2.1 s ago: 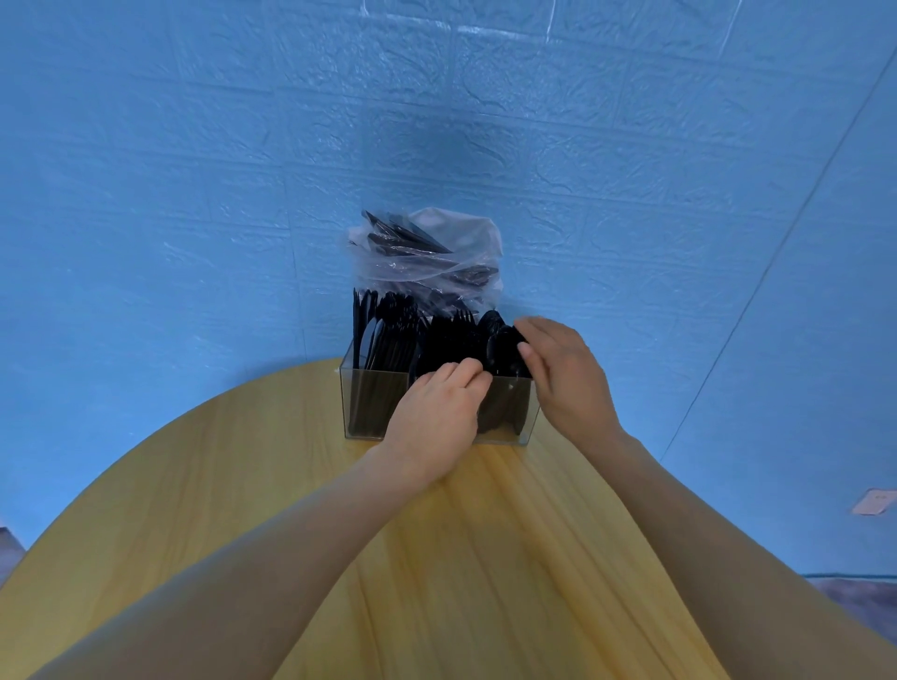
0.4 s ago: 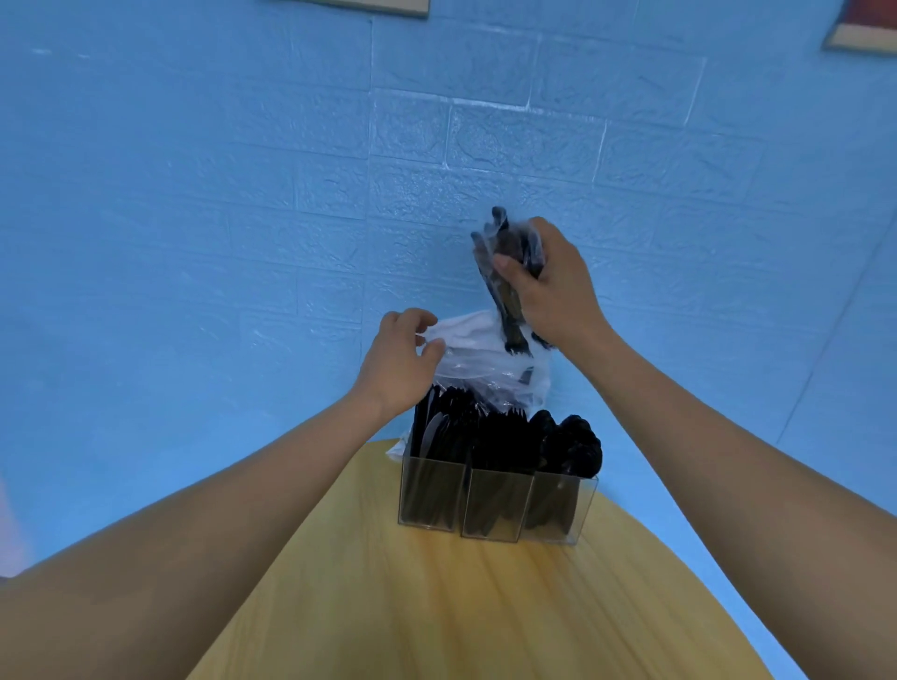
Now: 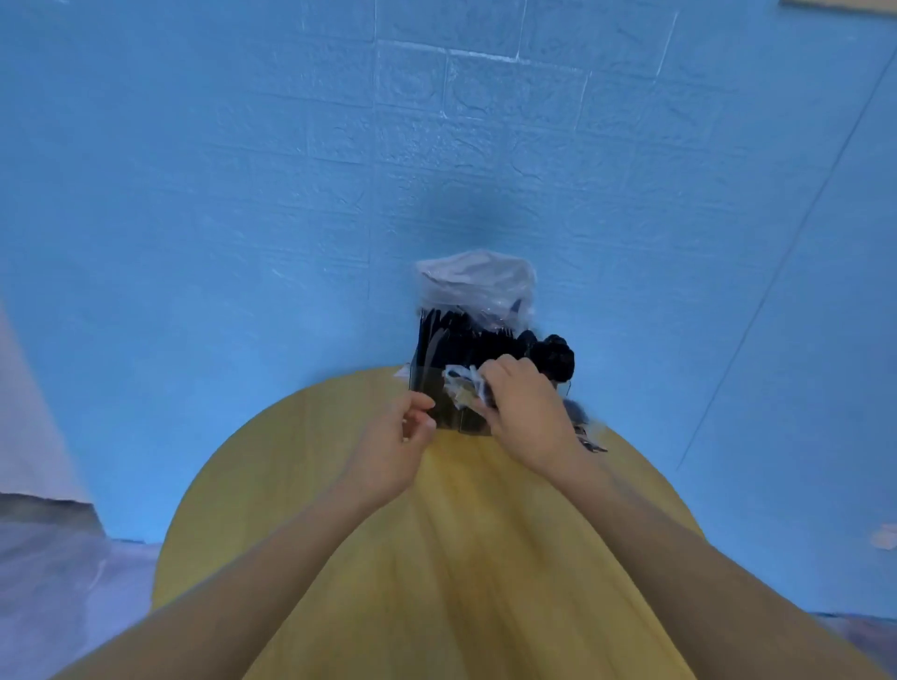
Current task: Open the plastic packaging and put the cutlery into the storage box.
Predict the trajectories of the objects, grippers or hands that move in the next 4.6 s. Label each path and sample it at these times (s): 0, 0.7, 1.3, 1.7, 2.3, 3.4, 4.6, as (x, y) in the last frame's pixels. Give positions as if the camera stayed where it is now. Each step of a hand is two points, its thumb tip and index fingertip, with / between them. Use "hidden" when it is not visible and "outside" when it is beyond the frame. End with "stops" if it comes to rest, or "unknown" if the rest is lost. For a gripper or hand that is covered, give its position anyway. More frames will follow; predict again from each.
bunch of wrapped black cutlery packets: (521, 404) (508, 511) (492, 522) (479, 521) stops
clear plastic cutlery wrapper: hidden hidden (471, 529) (474, 532) (468, 523) (469, 522) (459, 514)
left hand: (431, 415)/(438, 403) (432, 510)/(438, 511) (428, 505)/(434, 484) (440, 526)/(448, 531) (414, 500)/(425, 518) (428, 516)/(424, 514) (405, 512)/(406, 505)
right hand: (478, 391)/(480, 386) (433, 524)/(442, 480) (474, 536)/(480, 542) (474, 537)/(491, 553) (472, 529)/(481, 549) (487, 522)/(497, 541) (518, 511)/(526, 499)

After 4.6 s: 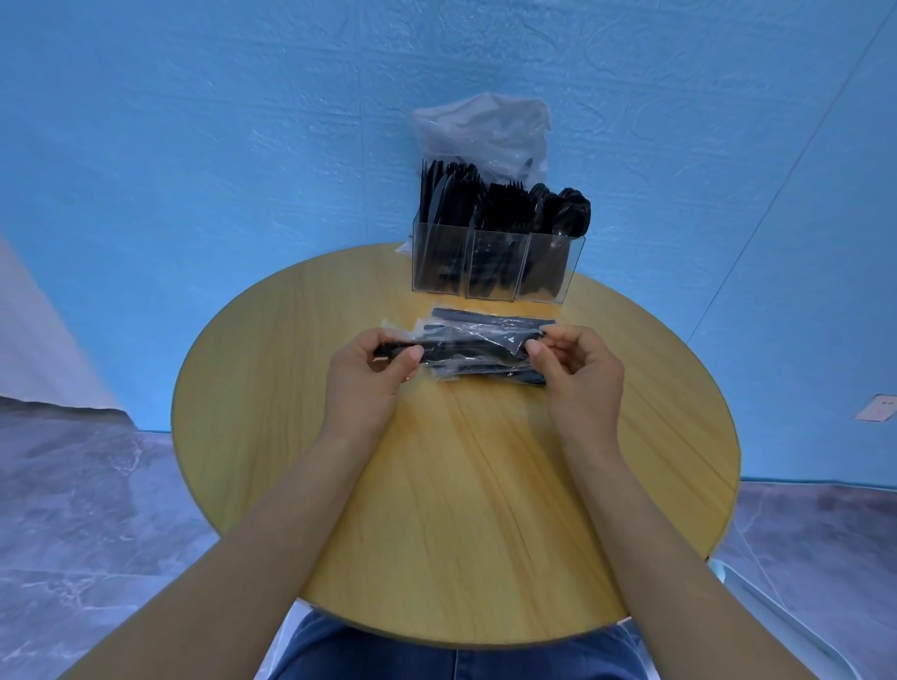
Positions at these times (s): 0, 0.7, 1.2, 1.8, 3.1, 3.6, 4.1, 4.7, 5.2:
clear plastic cutlery wrapper: (469, 346) (478, 347) (476, 347) (491, 349) (443, 413) stops
black plastic knife: hidden hidden hidden hidden (455, 270) (475, 241) (476, 206) (465, 186) hidden
black plastic fork: hidden hidden hidden hidden (461, 268) (472, 247) (461, 232) (416, 229) (429, 235)
black plastic spoon: hidden hidden hidden hidden (458, 270) (473, 244) (458, 228) (413, 228) (415, 225)
left hand: (415, 348)/(415, 340) (416, 344)/(420, 336) (416, 347)/(422, 339) (429, 355)/(432, 339) (426, 286)/(426, 269) (450, 251)/(470, 265) (434, 246)/(450, 252) (401, 254)/(414, 247) (406, 256)/(416, 246)
right hand: (530, 343)/(539, 329) (545, 335)/(549, 328) (536, 336)/(546, 325) (571, 335)/(562, 328) (500, 249)/(503, 262) (496, 184)/(499, 203) (529, 143)/(515, 158) (476, 161)/(478, 145) (480, 179)/(466, 200)

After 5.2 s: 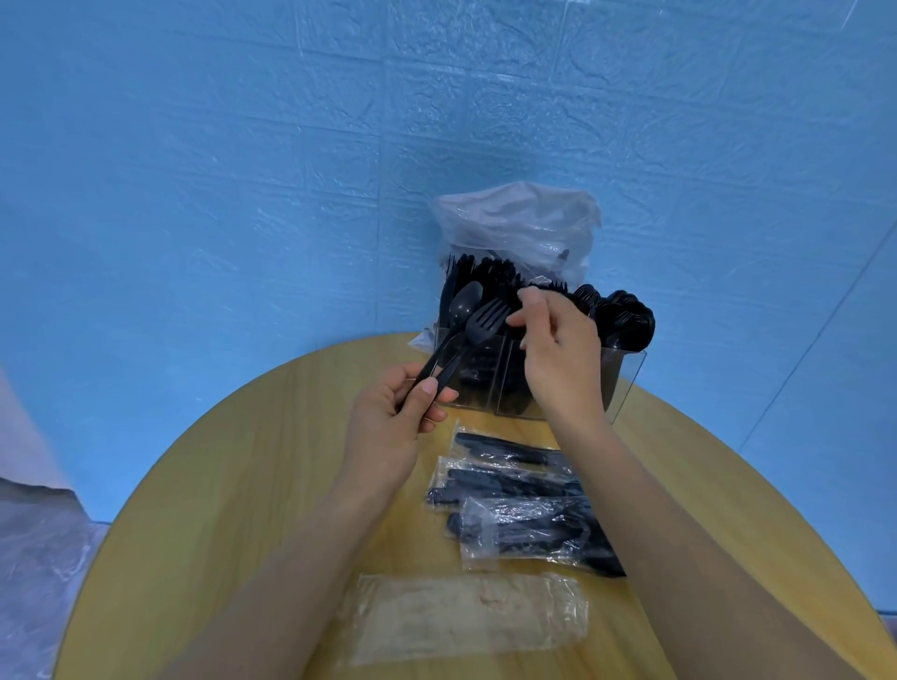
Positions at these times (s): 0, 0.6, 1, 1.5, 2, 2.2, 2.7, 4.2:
black plastic fork: (460, 353) (556, 323) (603, 301) hidden hidden hidden hidden hidden
black plastic spoon: (443, 341) (471, 323) (537, 331) (533, 340) (607, 325) (692, 301) (640, 322) hidden
left hand: (429, 378)/(443, 368) (455, 356)/(475, 352) (522, 363)/(540, 360) (521, 368)/(537, 365) (552, 374)/(571, 372) (557, 362)/(570, 360) (560, 383)/(581, 349) (478, 511)/(481, 475)
right hand: (528, 289)/(506, 310) (627, 288)/(630, 296) (649, 271)/(650, 275) (568, 317)/(562, 307) (642, 286)/(649, 283) (738, 274)/(768, 262) (667, 307)/(669, 302) (531, 521)/(531, 466)

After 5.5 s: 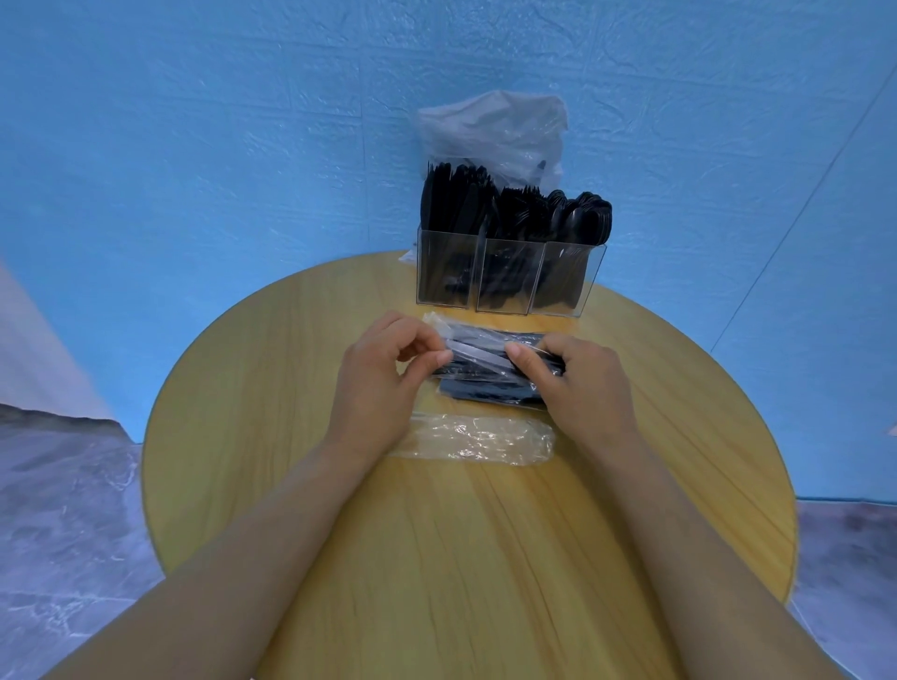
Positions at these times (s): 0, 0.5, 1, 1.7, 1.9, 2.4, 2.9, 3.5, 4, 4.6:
clear plastic cutlery wrapper: (484, 353) (480, 353) (465, 348) (478, 351) (478, 350) (487, 332) (486, 333) (488, 331) (511, 328) (474, 371)
left hand: (445, 349)/(442, 352) (438, 344)/(437, 348) (376, 324)/(379, 329) (423, 334)/(424, 333) (435, 342)/(443, 340) (417, 336)/(419, 336) (426, 347)/(432, 337) (424, 341)/(433, 338) (423, 336)/(438, 334) (365, 292)/(377, 292)
right hand: (511, 341)/(531, 374) (508, 345)/(531, 377) (499, 349)/(523, 377) (506, 349)/(529, 378) (502, 348)/(527, 376) (556, 324)/(566, 326) (549, 320)/(565, 313) (559, 319)/(552, 318) (589, 311)/(585, 312) (535, 349)/(531, 345)

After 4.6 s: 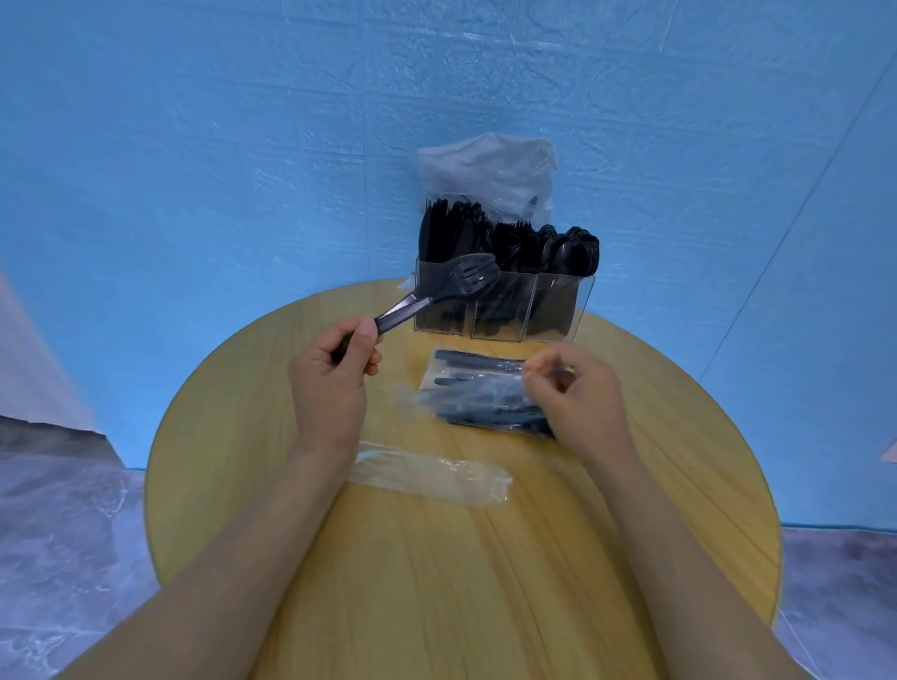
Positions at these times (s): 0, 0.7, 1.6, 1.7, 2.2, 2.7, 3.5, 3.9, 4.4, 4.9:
clear plastic cutlery wrapper: (469, 397) (473, 450) stops
black plastic knife: (418, 301) (491, 355) (485, 252) (482, 241) (495, 210) (476, 226) hidden hidden hidden hidden
black plastic fork: (423, 301) (491, 364) (494, 283) (488, 275) (456, 281) (416, 256) (438, 270) (553, 228) (509, 255) hidden
black plastic spoon: (421, 301) (491, 360) (488, 265) (483, 254) (446, 258) (401, 241) (423, 252) (430, 254) (433, 259) (436, 260)
left hand: (366, 321)/(378, 321) (448, 365)/(463, 356) (457, 270)/(460, 303) (453, 262)/(451, 294) (416, 275)/(417, 304) (379, 265)/(394, 292) (396, 278)/(411, 288) (403, 283)/(422, 291) (407, 285)/(425, 294) (411, 285)/(428, 298)
right hand: (527, 376)/(523, 372) (549, 329)/(540, 339) (526, 216)/(511, 228) (518, 204)/(507, 212) (564, 169)/(549, 178) (486, 195)/(484, 191) (465, 249)/(476, 233) (589, 206)/(607, 181) (506, 237)/(521, 220) (470, 237)/(466, 222)

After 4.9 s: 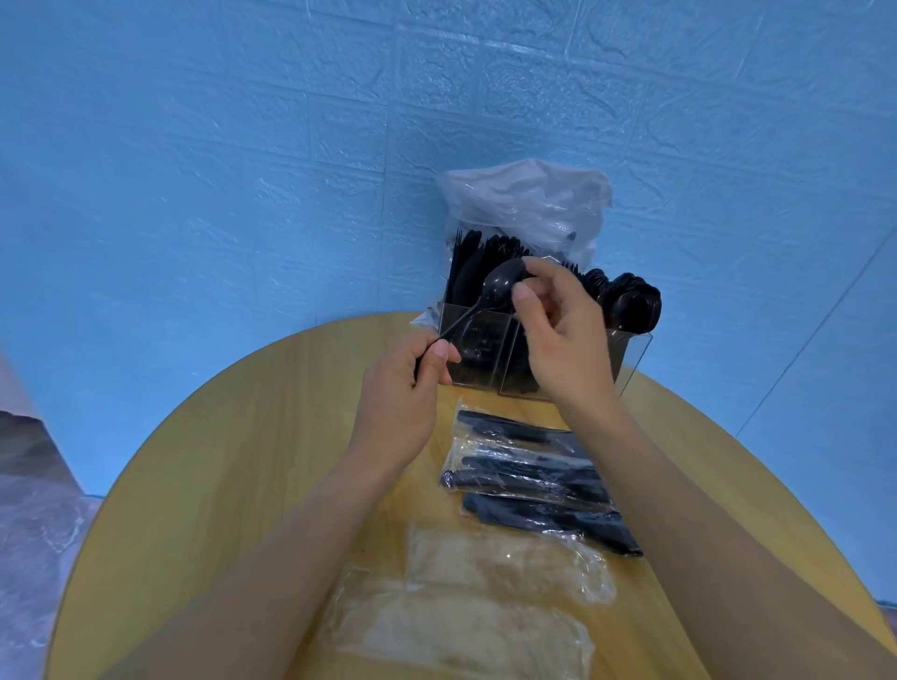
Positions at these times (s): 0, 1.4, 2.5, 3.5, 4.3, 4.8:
black plastic spoon: (474, 310) (683, 278) hidden hidden hidden hidden
wrapped black cutlery packet: hidden hidden (541, 441) (520, 446) (528, 428) (525, 430)
left hand: (440, 339)/(461, 356) (575, 355)/(593, 321) (525, 422)/(531, 394) (483, 427)/(483, 405) (447, 397)/(474, 401) (480, 413)/(474, 393)
right hand: (519, 285)/(514, 265) (703, 254)/(722, 241) (562, 401)/(553, 399) (542, 456)/(542, 456) (569, 443)/(552, 435) (558, 453)/(550, 458)

